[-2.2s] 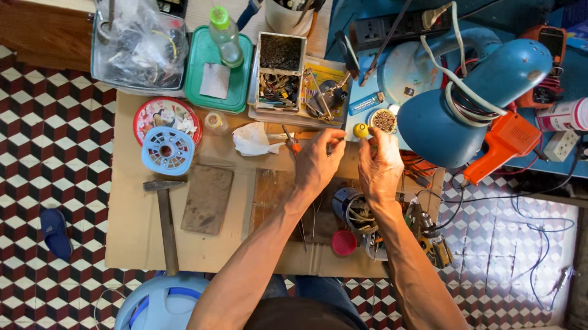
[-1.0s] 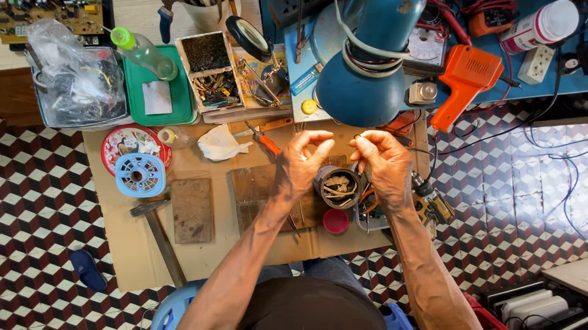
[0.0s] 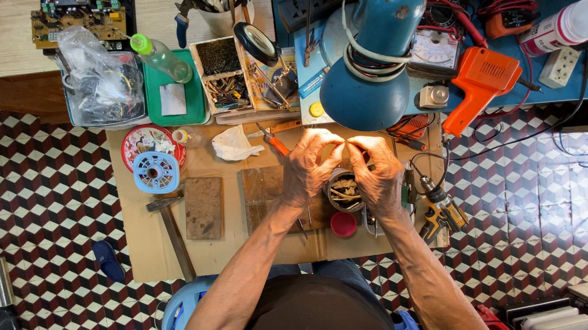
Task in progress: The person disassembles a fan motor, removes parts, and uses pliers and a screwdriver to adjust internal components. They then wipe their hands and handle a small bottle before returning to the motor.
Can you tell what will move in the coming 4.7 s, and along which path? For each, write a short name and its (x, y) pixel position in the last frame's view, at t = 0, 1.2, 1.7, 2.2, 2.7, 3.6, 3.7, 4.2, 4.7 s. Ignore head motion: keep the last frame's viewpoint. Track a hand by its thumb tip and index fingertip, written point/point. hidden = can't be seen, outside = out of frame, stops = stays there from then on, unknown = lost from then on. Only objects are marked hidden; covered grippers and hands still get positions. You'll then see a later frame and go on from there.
small clear plastic bottle: (188, 137) (188, 137) (188, 137) (188, 137) (188, 137) (178, 132) stops
left hand: (342, 147)/(338, 139) (293, 177)/(289, 171) (289, 180)/(287, 175) (226, 168)/(198, 165) (209, 138)/(171, 133) (204, 135)/(176, 127) (203, 140)/(174, 132) (217, 165)/(194, 157) (214, 162)/(197, 157)
right hand: (351, 148)/(353, 139) (359, 105)/(360, 113) (366, 113)/(363, 112) (323, 129)/(317, 110) (308, 121)/(309, 102) (343, 114)/(342, 114) (352, 112)/(354, 110) (358, 102)/(363, 101) (358, 104)/(364, 108)

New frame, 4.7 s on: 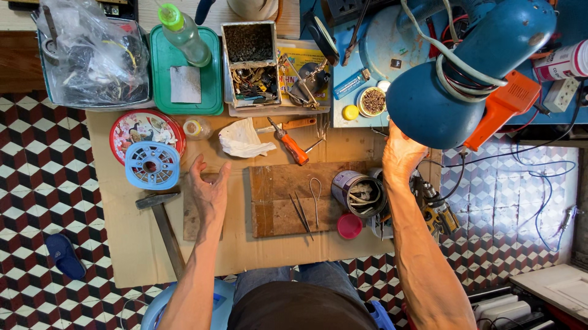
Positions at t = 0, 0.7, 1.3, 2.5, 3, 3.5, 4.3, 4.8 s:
small clear plastic bottle: (196, 128) (196, 128) (198, 132) (353, 246) (406, 225) (404, 216) (403, 174) (405, 170)
yellow bottle cap: (350, 113) (350, 113) (351, 120) (362, 217) (424, 210) (411, 196) (426, 165) (417, 153)
left hand: (228, 167)/(202, 159) (219, 160)/(197, 153) (224, 135)/(190, 123) (343, 244)/(336, 207) (380, 219)/(378, 190) (381, 214)/(382, 185) (382, 178)/(383, 149) (385, 175)/(387, 150)
right hand: (394, 115)/(397, 119) (396, 120)/(392, 121) (348, 130)/(350, 111) (370, 236)/(365, 215) (447, 235)/(425, 198) (418, 210)/(419, 192) (412, 163)/(422, 150) (418, 160)/(418, 164)

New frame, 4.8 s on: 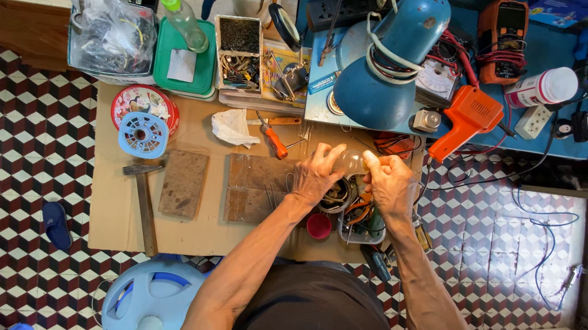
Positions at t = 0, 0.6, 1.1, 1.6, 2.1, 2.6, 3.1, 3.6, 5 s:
small clear plastic bottle: (352, 162) (350, 143) (331, 153) (317, 187) stops
yellow bottle cap: (370, 153) (365, 143) (342, 151) (326, 184) stops
small white tissue scrap: hidden hidden (280, 169) (280, 224) (248, 324) outside outside outside outside
left hand: (342, 173)/(343, 146) (285, 154)/(279, 146) (277, 168)/(277, 150) (276, 203)/(285, 195) (217, 312)/(252, 276) outside outside outside outside
right hand: (366, 155)/(370, 163) (357, 143)/(369, 137) (341, 158)/(345, 147) (286, 225)/(283, 208) outside/(238, 327) outside outside outside outside

